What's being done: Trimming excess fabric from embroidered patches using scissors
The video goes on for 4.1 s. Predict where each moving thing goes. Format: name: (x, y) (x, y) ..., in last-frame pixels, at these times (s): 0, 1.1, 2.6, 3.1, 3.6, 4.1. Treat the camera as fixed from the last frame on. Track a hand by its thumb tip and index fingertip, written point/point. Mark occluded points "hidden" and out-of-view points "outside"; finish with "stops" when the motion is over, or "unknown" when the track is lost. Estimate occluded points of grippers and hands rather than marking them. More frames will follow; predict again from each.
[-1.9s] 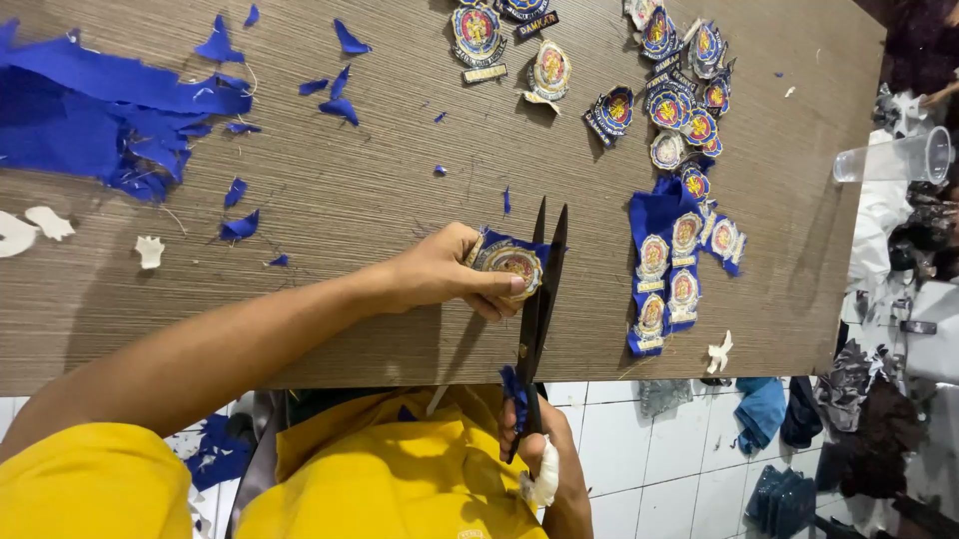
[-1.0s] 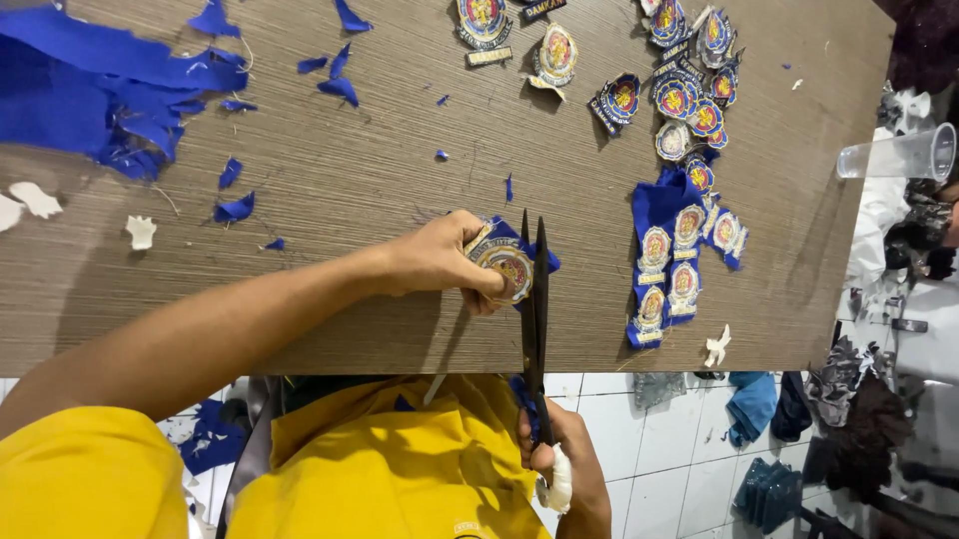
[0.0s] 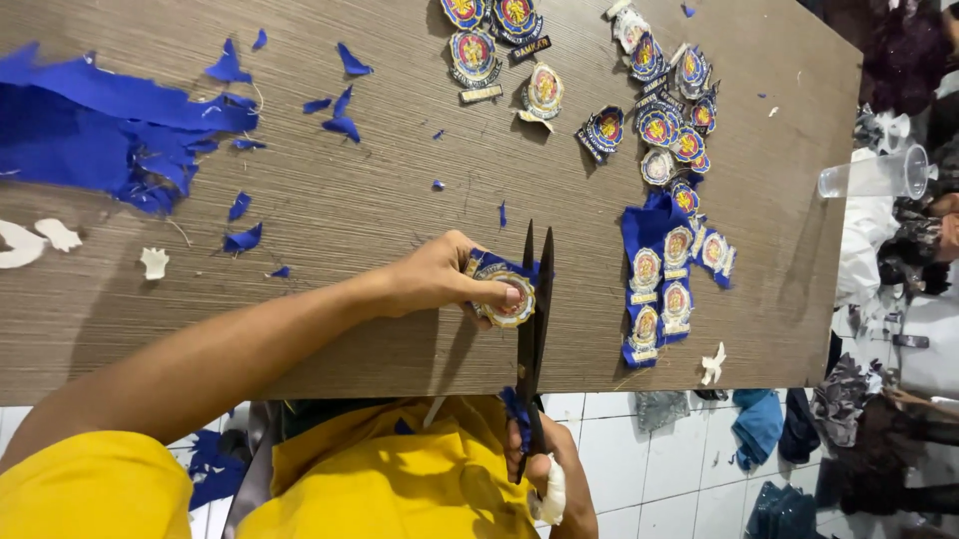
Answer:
large black scissors: (529, 364) (529, 373) (525, 352) (531, 349) (532, 368) (534, 394)
embroidered patch with blue fabric edge: (505, 293) (495, 296) (505, 299) (503, 293) (499, 255) (505, 254)
left hand: (515, 297)/(508, 303) (508, 287)/(485, 294) (515, 296)/(509, 317) (511, 307)/(513, 298) (511, 288)/(507, 244) (508, 271)/(514, 248)
right hand: (541, 459)/(512, 445) (556, 473)/(524, 456) (521, 447)/(501, 434) (519, 426)/(504, 427) (533, 440)/(506, 443) (545, 476)/(512, 465)

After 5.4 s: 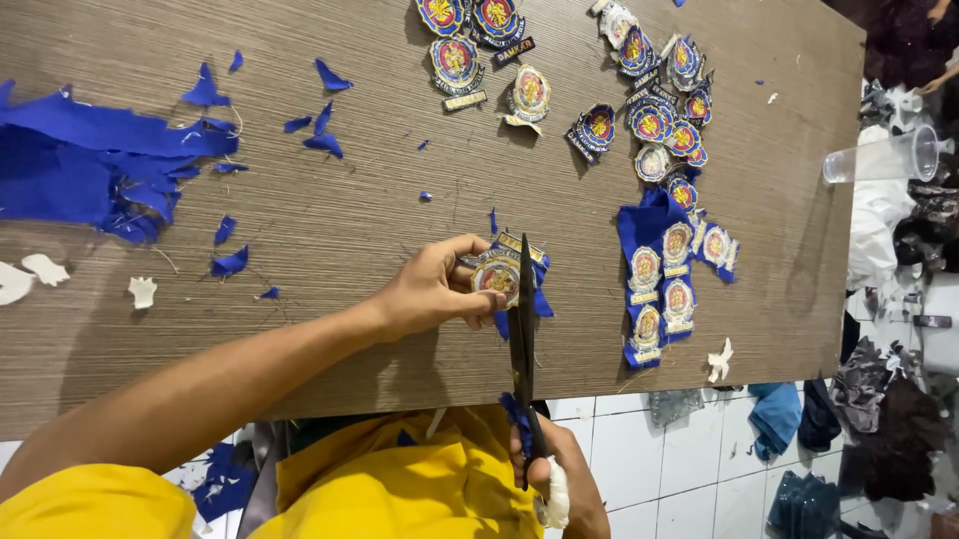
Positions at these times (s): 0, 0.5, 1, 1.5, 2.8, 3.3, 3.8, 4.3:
embroidered patch with blue fabric edge: (499, 279) (499, 280) (496, 286) (500, 300) (504, 304) (501, 304) (495, 302) (493, 302)
left hand: (504, 303)/(501, 274) (505, 308)/(496, 270) (505, 296)/(501, 272) (507, 313)/(501, 320) (509, 314)/(499, 330) (508, 316)/(497, 334) (503, 313)/(499, 316) (494, 309)/(481, 314)
right hand: (547, 462)/(510, 449) (548, 466)/(506, 445) (540, 467)/(507, 451) (544, 471)/(504, 450) (538, 466)/(512, 447) (538, 467)/(512, 447) (545, 475)/(522, 457) (531, 468)/(523, 465)

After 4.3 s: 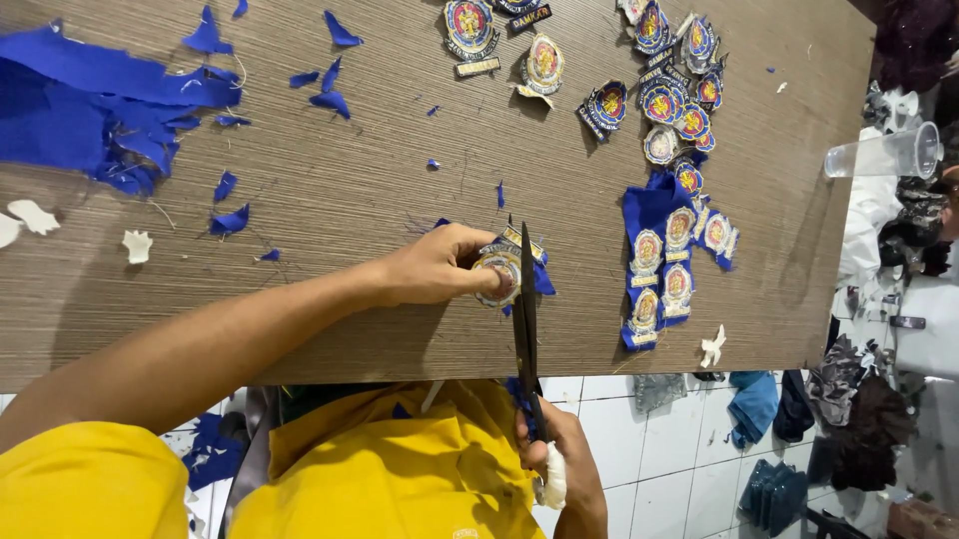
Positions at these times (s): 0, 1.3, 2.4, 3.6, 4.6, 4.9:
embroidered patch with blue fabric edge: (501, 273) (510, 274) (535, 298) (542, 295) (536, 302) (528, 318)
left hand: (501, 280)/(488, 284) (512, 277)/(511, 276) (516, 304)/(501, 297) (510, 284)/(526, 265) (511, 285)/(512, 283) (512, 296)/(510, 293)
right hand: (531, 438)/(521, 437) (531, 432)/(512, 425) (517, 442)/(492, 428) (547, 431)/(511, 421) (558, 443)/(488, 417) (552, 444)/(491, 419)

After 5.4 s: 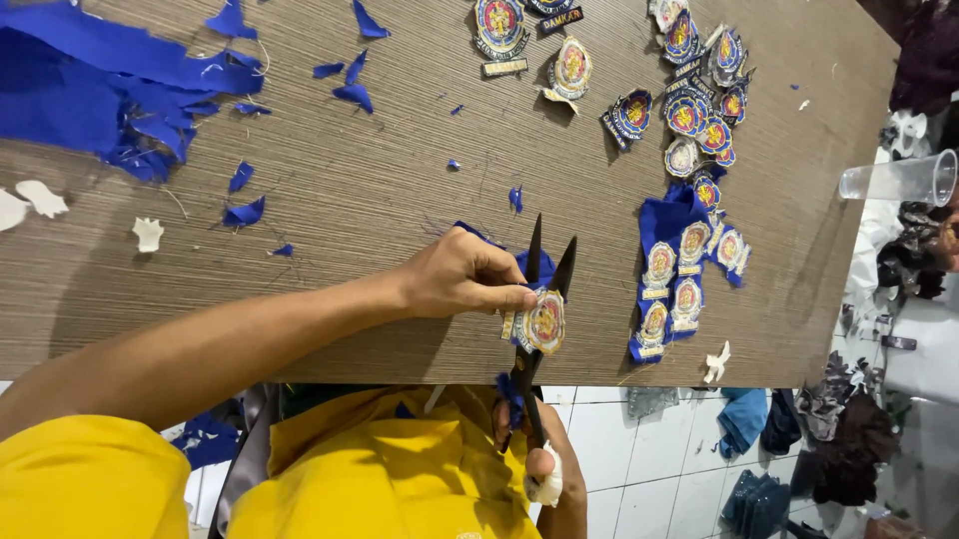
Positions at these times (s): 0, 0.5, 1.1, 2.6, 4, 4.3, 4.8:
large black scissors: (527, 359) (532, 356) (523, 355) (564, 351) (566, 427) (688, 382) (766, 431)
embroidered patch with blue fabric edge: (541, 320) (543, 326) (543, 328) (546, 324) (534, 411) (576, 469) (550, 450)
left hand: (531, 303)/(514, 305) (529, 306)/(514, 303) (532, 308)/(514, 310) (530, 299)/(535, 296) (558, 442)/(545, 402) (597, 491)/(587, 465) (562, 456)/(559, 447)
right hand: (552, 458)/(501, 428) (541, 454)/(506, 431) (520, 453)/(490, 431) (546, 413)/(520, 409) (555, 528)/(507, 472) (624, 425)/(602, 437) (714, 537)/(661, 464)

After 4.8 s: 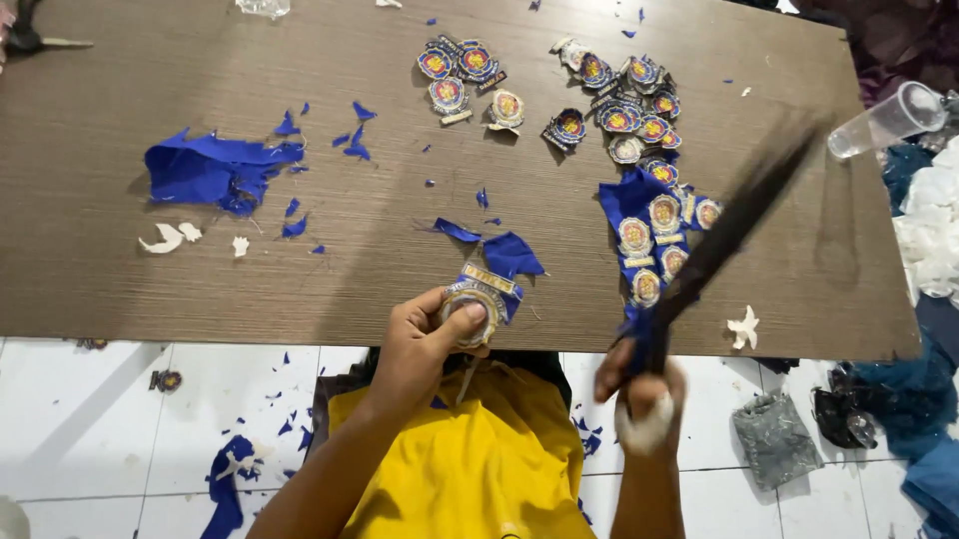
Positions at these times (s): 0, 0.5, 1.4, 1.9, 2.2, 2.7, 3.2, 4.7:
large black scissors: (682, 292) (550, 348) (537, 313) (532, 312) (552, 307) (529, 314) stops
embroidered patch with blue fabric edge: (474, 310) (501, 272) (505, 277) (495, 271) (482, 255) (480, 259) (478, 263) (480, 269)
left hand: (479, 308)/(486, 313) (517, 275)/(503, 273) (512, 253)/(511, 264) (505, 246)/(502, 262) (502, 262)/(488, 238) (502, 255)/(496, 259) (500, 256)/(492, 259) (504, 264)/(497, 266)
right hand: (652, 387)/(620, 360) (572, 432)/(543, 447) (555, 364)/(535, 397) (543, 369)/(536, 401) (569, 363)/(532, 385) (550, 358)/(537, 401) (541, 367)/(529, 394) (545, 366)/(537, 402)

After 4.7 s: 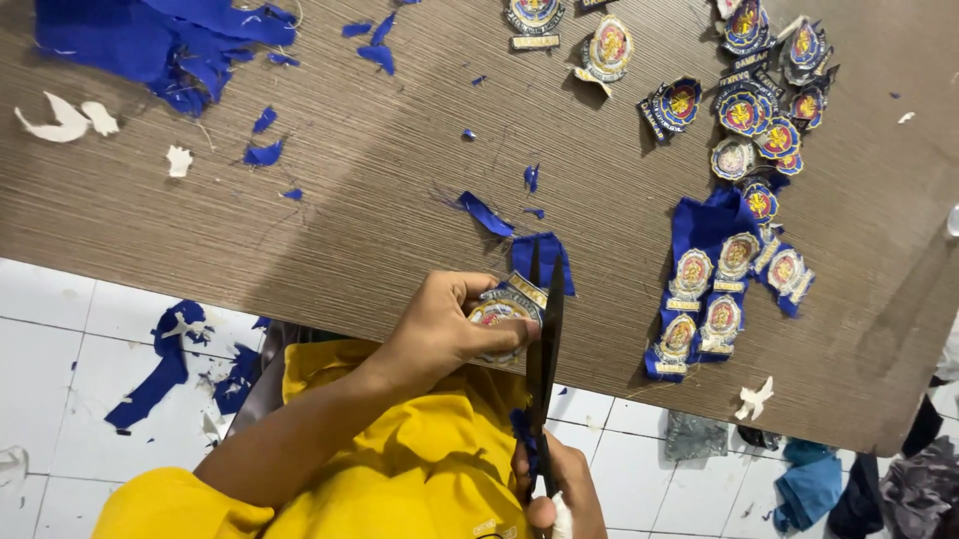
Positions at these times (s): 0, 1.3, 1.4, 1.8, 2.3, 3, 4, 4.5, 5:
large black scissors: (539, 382) (538, 388) (535, 387) (544, 384) (541, 392) (535, 381) (545, 375) (547, 371) (566, 361)
embroidered patch with blue fabric edge: (503, 319) (494, 323) (493, 322) (508, 329) (577, 354) (540, 322) (512, 323) (518, 322) (534, 317)
left hand: (537, 328)/(526, 319) (517, 338)/(503, 333) (516, 335)/(509, 329) (532, 313)/(528, 273) (551, 354)/(530, 361) (564, 371)/(536, 280) (543, 317)/(529, 323) (546, 316)/(534, 322) (548, 310)/(526, 312)
right hand: (550, 498)/(518, 477) (546, 502)/(528, 484) (546, 499)/(528, 485) (552, 504)/(524, 479) (550, 505)/(511, 479) (523, 484)/(515, 458) (563, 489)/(517, 463) (547, 473)/(524, 461) (554, 447)/(530, 457)

